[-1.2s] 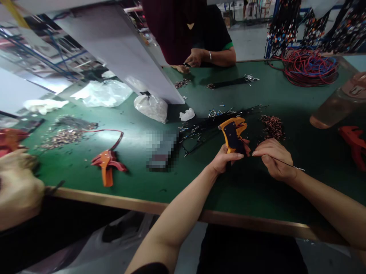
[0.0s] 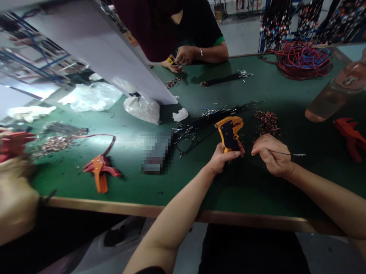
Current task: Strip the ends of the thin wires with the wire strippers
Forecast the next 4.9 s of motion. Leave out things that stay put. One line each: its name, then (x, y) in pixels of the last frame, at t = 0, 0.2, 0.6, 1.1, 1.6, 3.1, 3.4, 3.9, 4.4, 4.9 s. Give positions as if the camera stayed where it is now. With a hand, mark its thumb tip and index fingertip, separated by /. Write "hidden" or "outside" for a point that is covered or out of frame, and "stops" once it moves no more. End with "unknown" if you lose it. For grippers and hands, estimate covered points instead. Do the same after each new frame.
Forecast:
yellow and navy wire stripper: (229, 135) (229, 135) (231, 136) (223, 134) (217, 131) (229, 119) (253, 121) (266, 125) (253, 137) (244, 136)
thin black wire with metal tip: (279, 152) (280, 152) (281, 145) (276, 142) (269, 135) (262, 144) (260, 151) (270, 148) (270, 157) (272, 154)
left hand: (241, 154)/(241, 147) (242, 154)/(240, 149) (244, 153)/(238, 154) (240, 152)/(240, 144) (236, 148)/(235, 137) (241, 146)/(229, 125) (245, 151)/(244, 133) (240, 147)/(239, 131) (253, 159)/(250, 151) (251, 168)/(253, 153)
right hand: (259, 151)/(249, 157) (260, 150)/(250, 157) (263, 143)/(253, 150) (261, 139)/(250, 147) (258, 132)/(250, 138) (250, 138)/(245, 142) (239, 144)/(245, 143) (247, 142)/(249, 140) (250, 152)/(250, 147) (256, 147)/(252, 140)

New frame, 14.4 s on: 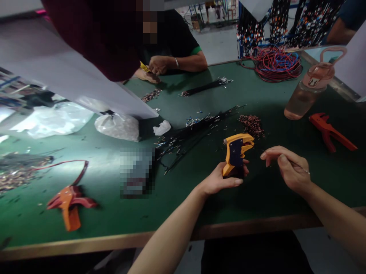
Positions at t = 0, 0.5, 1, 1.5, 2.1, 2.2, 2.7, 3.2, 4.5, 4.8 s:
yellow and navy wire stripper: (236, 155) (235, 155) (234, 156) (232, 157) (224, 151) (218, 149) (212, 142) (216, 144) (223, 146) (216, 142)
thin black wire with metal tip: (288, 160) (284, 146) (279, 146) (277, 148) (274, 143) (279, 140) (274, 156) (264, 169) (284, 163) (270, 163)
left hand: (242, 184)/(248, 164) (240, 187)/(248, 166) (240, 185)/(246, 172) (242, 181)/(241, 179) (239, 174)/(235, 172) (232, 173)/(233, 166) (227, 169)/(233, 155) (230, 173)/(240, 154) (235, 174)/(239, 154) (230, 158)/(232, 149)
right hand: (276, 155)/(264, 154) (281, 142)/(273, 143) (280, 141)/(274, 145) (280, 141)/(272, 147) (276, 139)/(266, 143) (279, 137)/(269, 140) (266, 154)/(256, 150) (255, 170)/(245, 164) (270, 162)/(260, 158) (262, 160)/(254, 157)

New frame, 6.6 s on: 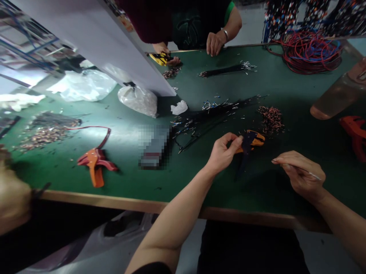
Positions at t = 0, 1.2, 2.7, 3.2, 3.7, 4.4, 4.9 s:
yellow and navy wire stripper: (248, 146) (246, 148) (237, 160) (238, 139) (231, 145) (246, 132) (248, 139)
thin black wire with metal tip: (296, 167) (299, 146) hidden hidden hidden (332, 144) (311, 170)
left hand: (243, 136)/(238, 145) (244, 160)/(240, 144) unknown
right hand: (283, 163)/(275, 162) (288, 142)/(279, 142) (246, 192)/(246, 184) (251, 175)/(243, 166) (247, 181)/(246, 174) (328, 136)/(304, 144) (294, 163)/(281, 161)

